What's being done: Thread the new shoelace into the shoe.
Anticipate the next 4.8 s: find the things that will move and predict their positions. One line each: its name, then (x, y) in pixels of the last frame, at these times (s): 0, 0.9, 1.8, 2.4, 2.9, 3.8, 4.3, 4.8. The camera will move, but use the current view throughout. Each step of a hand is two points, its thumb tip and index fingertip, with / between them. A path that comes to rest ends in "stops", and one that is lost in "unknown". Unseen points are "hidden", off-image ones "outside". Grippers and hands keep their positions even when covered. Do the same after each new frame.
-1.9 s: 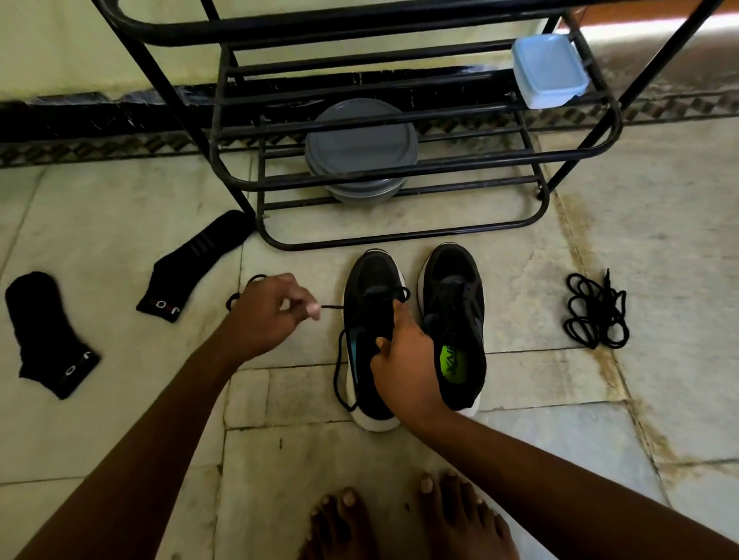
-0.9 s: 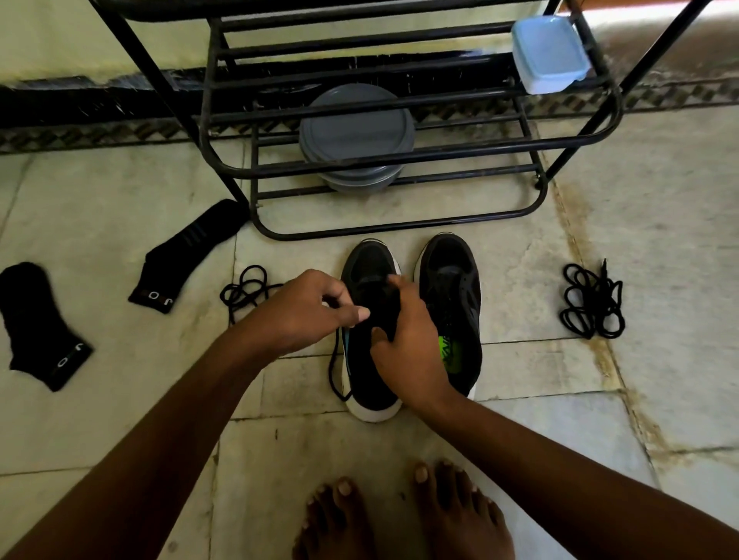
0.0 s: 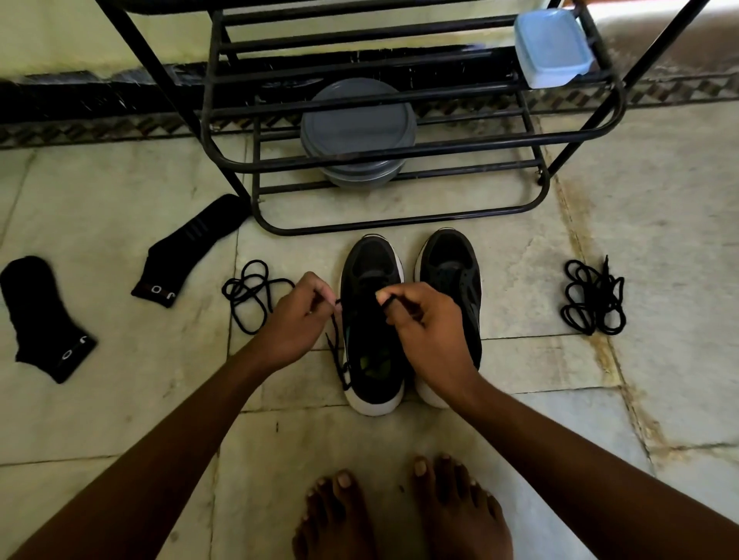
black shoelace: (356, 314) (384, 293) (374, 287) (349, 279) (345, 295) (350, 289) (354, 289) (358, 297)
left hand: (332, 300)/(333, 302) (373, 334)/(364, 347) (381, 313)/(365, 270) (334, 308)/(338, 313) (337, 293)/(340, 297) (353, 294)/(339, 280) (361, 299)/(353, 278) (360, 295)/(352, 294)
right hand: (389, 298)/(377, 293) (415, 227)/(399, 246) (363, 245)/(361, 251) (368, 228)/(364, 207) (376, 335)/(368, 303) (363, 326)/(370, 290) (363, 327)/(369, 292) (370, 307)/(371, 297)

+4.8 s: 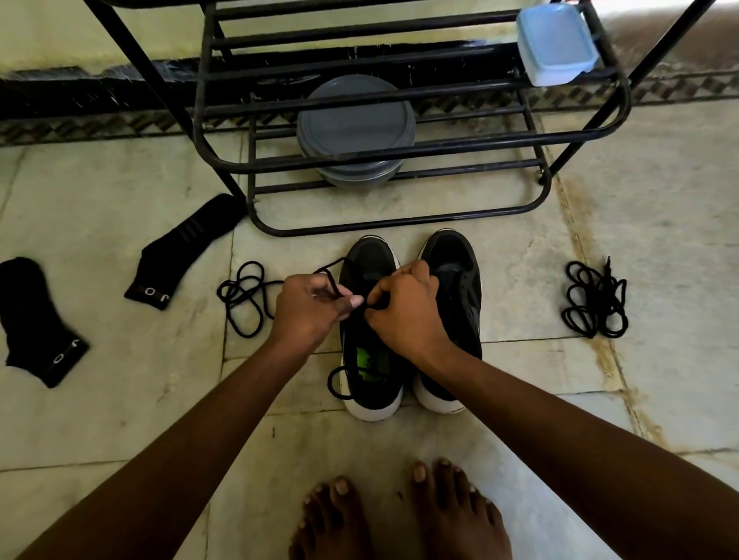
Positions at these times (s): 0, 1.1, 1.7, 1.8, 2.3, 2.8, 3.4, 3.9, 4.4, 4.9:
black shoelace: (356, 300) (359, 305) (379, 311) (379, 312) (389, 312) (386, 317) (358, 332) (359, 329) (373, 306) (366, 280)
left hand: (357, 298)/(350, 297) (361, 336)/(358, 301) (369, 335)/(357, 302) (368, 334)/(357, 303) (368, 335)/(357, 303) (373, 337)/(372, 283) (332, 372)/(336, 361) (322, 418)/(334, 395) (375, 313)/(385, 258) (316, 239)/(328, 241)
right hand: (369, 310)/(369, 300) (376, 309)/(371, 297) (399, 270)/(411, 273) (394, 308)/(407, 292) (416, 243)/(415, 268) (403, 261)/(400, 280) (394, 318)/(392, 293) (400, 248)/(402, 248) (384, 245)/(382, 236) (412, 283)/(423, 296)

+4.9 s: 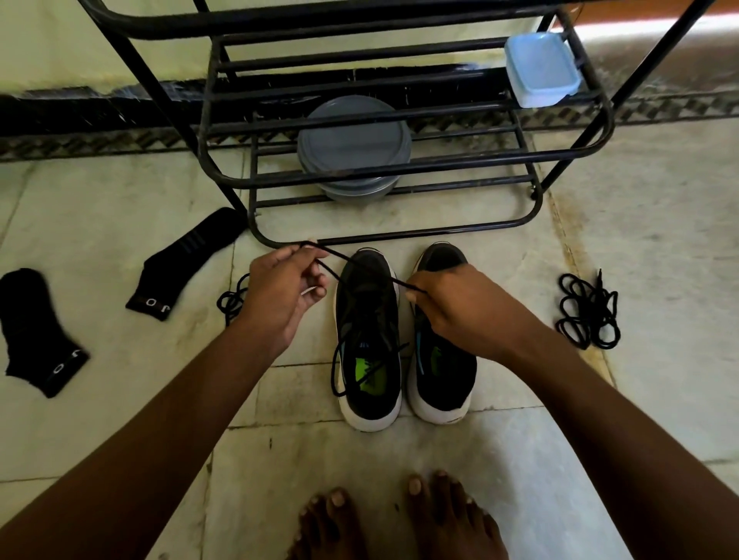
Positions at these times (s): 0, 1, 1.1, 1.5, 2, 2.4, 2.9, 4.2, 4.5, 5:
black shoelace: (363, 291) (378, 317) (380, 315) (380, 316) (379, 316) (378, 316) (377, 316) (336, 315) stops
left hand: (315, 251)/(326, 253) (363, 318)/(371, 315) (366, 321)/(374, 314) (369, 324)/(376, 314) (367, 326)/(375, 314) (365, 324)/(375, 314) (368, 318)/(378, 314) (307, 304)/(262, 309) (304, 308)/(258, 312) (317, 272)/(304, 296)
right hand: (407, 294)/(418, 307) (400, 304)/(394, 304) (397, 307)/(390, 305) (397, 312)/(390, 308) (391, 311)/(375, 305) (381, 312)/(379, 302) (372, 313)/(381, 307) (386, 328)/(379, 322) (388, 327)/(382, 304) (344, 356)/(339, 332)

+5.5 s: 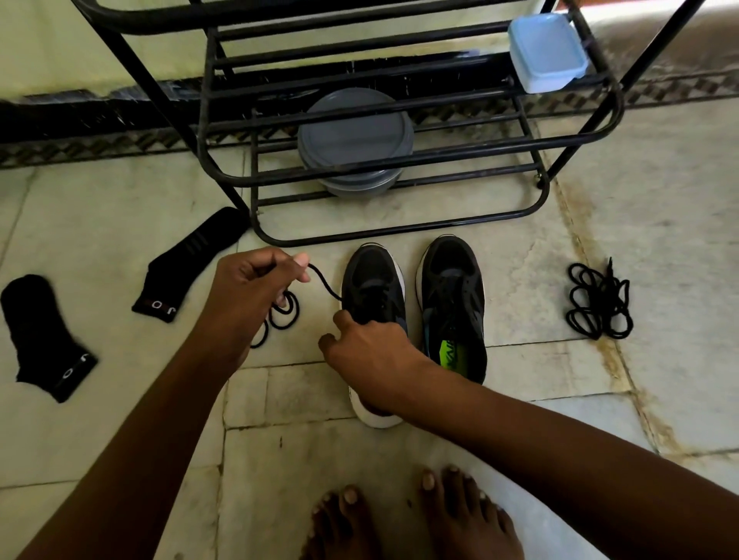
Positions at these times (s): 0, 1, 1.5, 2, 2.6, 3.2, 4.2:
black shoelace: (342, 300) (347, 285) (350, 279) (339, 289) (354, 302) stops
left hand: (303, 254)/(307, 277) (305, 261)/(324, 268) (304, 314)/(312, 315) (311, 313)/(309, 317) (348, 307)/(350, 310) (358, 310)/(352, 305) (356, 309)/(359, 300)
right hand: (357, 353)/(330, 328) (362, 310)/(367, 287) (376, 263)/(385, 258) (373, 296)/(378, 278) (374, 337)/(375, 317) (369, 337)/(371, 309) (373, 324)/(370, 315)

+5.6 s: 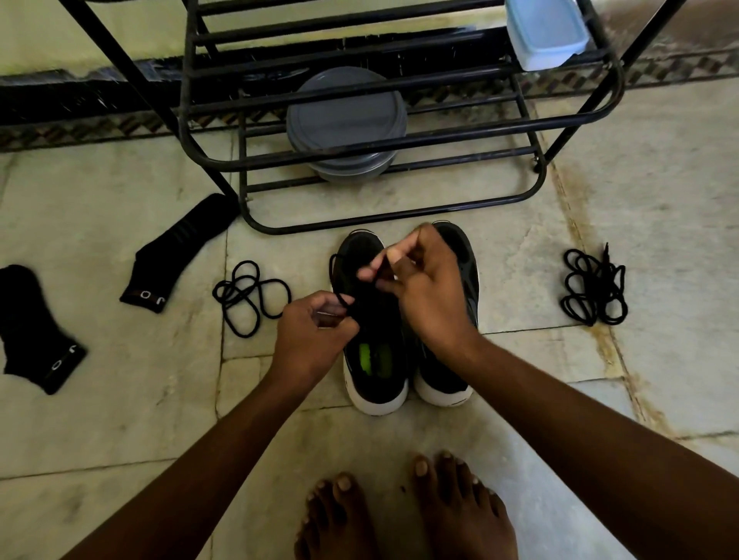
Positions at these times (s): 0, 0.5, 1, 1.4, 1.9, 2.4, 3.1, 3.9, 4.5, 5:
black shoelace: (358, 293) (377, 300) (377, 326) (325, 364) (330, 365) (347, 311) (385, 269) (384, 292) (381, 293) (377, 301)
left hand: (353, 320)/(355, 302) (358, 318)/(354, 300) (369, 370)/(369, 364) (289, 441)/(278, 431) (324, 388)/(308, 405) (336, 294)/(348, 277) (351, 234)/(350, 227) (375, 314)/(371, 308) (377, 313)/(376, 304) (368, 310)/(371, 310)
right hand: (395, 255)/(393, 261) (396, 301)/(390, 306) (393, 323)/(408, 346) (364, 338)/(377, 334) (360, 341)/(363, 308) (386, 264)/(376, 268) (452, 277)/(449, 283) (394, 283)/(403, 286) (379, 292)/(389, 303) (376, 305)/(388, 311)

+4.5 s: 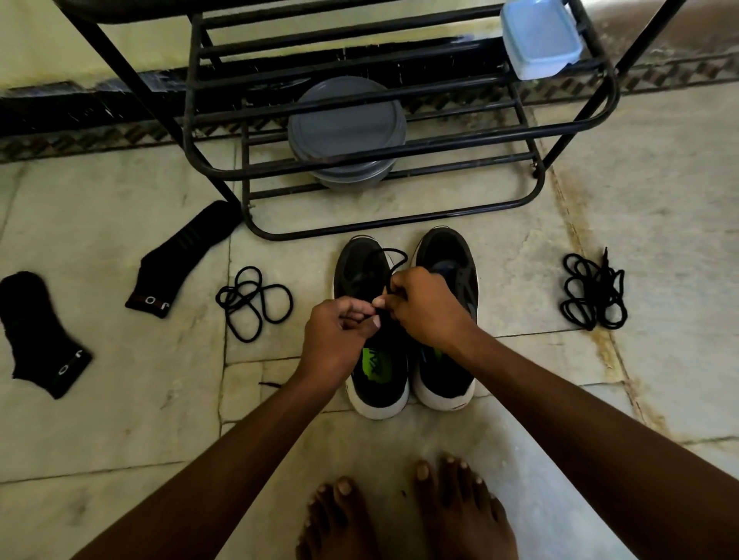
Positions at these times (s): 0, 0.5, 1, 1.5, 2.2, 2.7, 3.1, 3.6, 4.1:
black shoelace: (381, 298) (377, 306) (339, 324) (338, 333) (342, 299) (335, 303) (339, 314) stops
left hand: (378, 318)/(376, 309) (368, 315)/(371, 315) (288, 282)/(289, 279) (338, 339)/(353, 342) (302, 323)/(310, 323) (312, 307)/(323, 304) (335, 305)/(343, 306) (340, 317)/(349, 310) (347, 316)/(353, 315)
right hand: (379, 297)/(389, 309) (376, 310)/(388, 316) (387, 330)/(388, 310) (392, 326)/(393, 310) (373, 282)/(374, 277) (372, 312)/(373, 304) (351, 341)/(367, 338) (356, 326)/(363, 334) (356, 328)/(362, 331)

